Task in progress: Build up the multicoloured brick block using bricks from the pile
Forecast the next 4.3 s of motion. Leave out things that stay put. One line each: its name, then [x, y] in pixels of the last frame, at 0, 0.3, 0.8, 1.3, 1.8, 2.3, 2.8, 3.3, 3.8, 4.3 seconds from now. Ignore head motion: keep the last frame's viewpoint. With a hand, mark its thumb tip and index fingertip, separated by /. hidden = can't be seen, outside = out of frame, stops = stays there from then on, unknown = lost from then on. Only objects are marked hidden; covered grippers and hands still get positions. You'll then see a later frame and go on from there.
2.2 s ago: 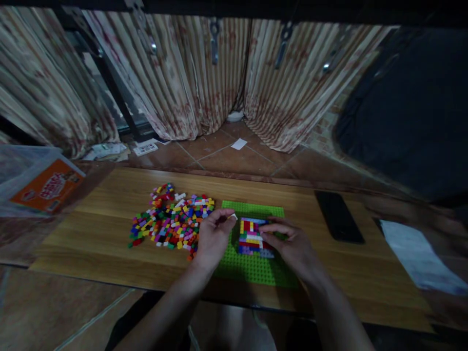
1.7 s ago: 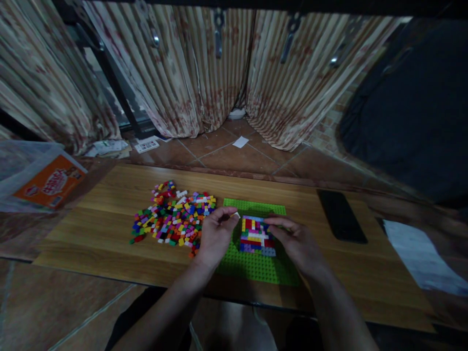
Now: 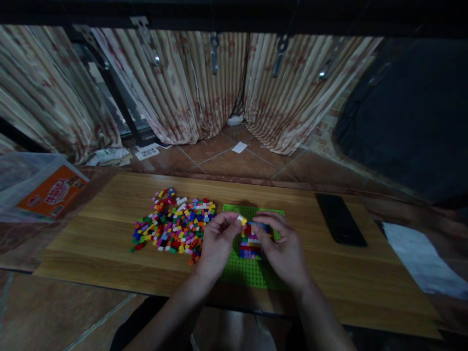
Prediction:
small yellow brick: [244, 221] [247, 222] [248, 222] [247, 223] [254, 218] [262, 225] [255, 230] stops
left hand: [244, 222]/[241, 219] [246, 223]/[245, 220] [247, 227]/[250, 223] [246, 227]/[249, 227] [244, 224]/[246, 218] stops
right hand: [255, 227]/[251, 221] [252, 225]/[246, 224] [252, 225]/[246, 222] [252, 227]/[245, 226] [258, 224]/[253, 221] [266, 228]/[264, 229] [259, 230]/[258, 234] stops

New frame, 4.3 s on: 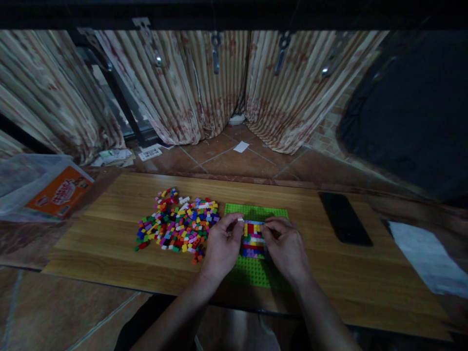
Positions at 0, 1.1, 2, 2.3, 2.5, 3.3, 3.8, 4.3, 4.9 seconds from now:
small white brick: [241, 220] [242, 220] [243, 222] [243, 222] [243, 222] [243, 222] [243, 223] [250, 223] [267, 228]
right hand: [264, 226]/[260, 232] [271, 222]/[272, 222] [265, 227]/[261, 227] [264, 227]/[263, 229] [266, 227]/[263, 229] [260, 224]/[262, 222] [259, 223]/[261, 223] [260, 227]/[254, 221] [269, 229]/[267, 229]

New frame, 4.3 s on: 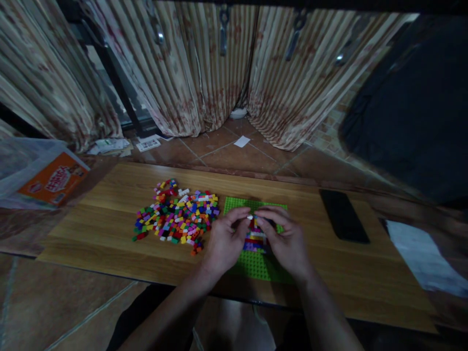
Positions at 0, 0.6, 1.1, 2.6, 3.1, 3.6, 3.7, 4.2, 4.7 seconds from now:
small white brick: [250, 216] [267, 222] [262, 224] hidden hidden hidden hidden hidden hidden
small yellow brick: hidden hidden hidden hidden hidden hidden [261, 215] [268, 220] [260, 224]
left hand: [249, 221]/[252, 210] [241, 218]/[246, 209] [242, 221]/[250, 215] [179, 240]/[186, 235] [184, 240]/[186, 235] [244, 221]/[248, 221] [260, 215]/[263, 212] [265, 212]/[266, 222] [247, 215]/[251, 211]
right hand: [260, 220]/[254, 215] [269, 223]/[267, 223] [265, 223]/[263, 225] [275, 216]/[273, 215] [287, 221]/[281, 222] [281, 222]/[273, 219] [277, 225]/[270, 218] [272, 225]/[264, 221] [263, 228]/[261, 226]

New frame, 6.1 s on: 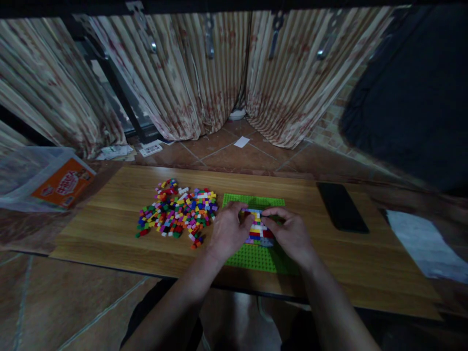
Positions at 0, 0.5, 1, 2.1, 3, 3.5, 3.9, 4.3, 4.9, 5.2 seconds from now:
small green brick: hidden hidden hidden hidden hidden [214, 219] [208, 211] [232, 209] [268, 216] [263, 219]
left hand: [250, 215]/[249, 207] [252, 216]/[249, 207] [253, 216]/[250, 208] [237, 205]/[239, 200] [156, 178]/[159, 177] [74, 176]/[82, 170] [204, 211]/[213, 205] [225, 210]/[233, 208] [227, 206]/[231, 203] [229, 207]/[233, 204]
right hand: [262, 217]/[261, 215] [262, 216]/[260, 217] [259, 217]/[258, 217] [277, 204]/[275, 205] [208, 237]/[201, 241] [214, 221]/[211, 215] [211, 215]/[207, 205] [232, 212]/[231, 200] [270, 216]/[265, 215] [267, 221]/[262, 220]

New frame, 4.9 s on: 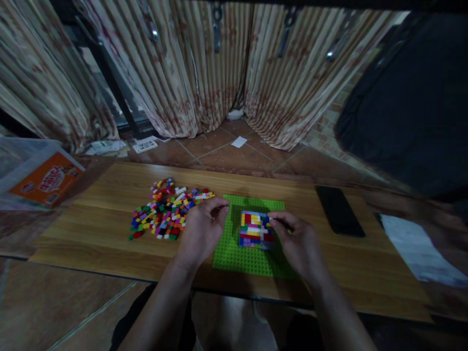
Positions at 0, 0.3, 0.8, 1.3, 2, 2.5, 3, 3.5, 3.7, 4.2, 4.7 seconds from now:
green baseplate with multicoloured brick block: [254, 235] [254, 235] [254, 235] [254, 235] [254, 235] [255, 247] [257, 251] [256, 250] [258, 253] [251, 245] [254, 235]
left hand: [228, 209]/[232, 206] [230, 209]/[234, 206] [229, 209]/[234, 206] [230, 210]/[235, 208] [231, 210]/[236, 208] [231, 212]/[237, 207] [230, 211]/[236, 208] [233, 216]/[240, 213] [229, 219]/[236, 218] [204, 217]/[210, 216] [186, 211]/[192, 206]
right hand: [272, 220]/[266, 218] [268, 224]/[263, 223] [265, 226]/[264, 225] [268, 225]/[266, 226] [277, 225]/[264, 227] [277, 233]/[264, 240] [271, 234]/[269, 224] [267, 238]/[264, 229] [266, 238]/[262, 225] [250, 251]/[248, 219] [253, 239]/[250, 211]

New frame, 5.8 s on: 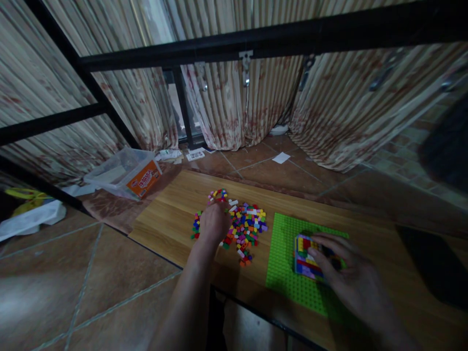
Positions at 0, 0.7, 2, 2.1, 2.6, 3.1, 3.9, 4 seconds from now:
small yellow brick: hidden [247, 216] [318, 244] [322, 241] [343, 241] [328, 245] stops
left hand: [226, 214]/[230, 208] [247, 218]/[249, 220] [318, 244]/[314, 246] [314, 241]/[311, 243] [300, 237]/[304, 235] [303, 239]/[308, 239] [300, 238]/[304, 237] [299, 238]/[305, 236]
right hand: [314, 249]/[310, 242] [317, 247]/[312, 243] [319, 247]/[316, 239] [325, 244]/[321, 231] [345, 244]/[343, 241] [329, 246]/[325, 243] stops

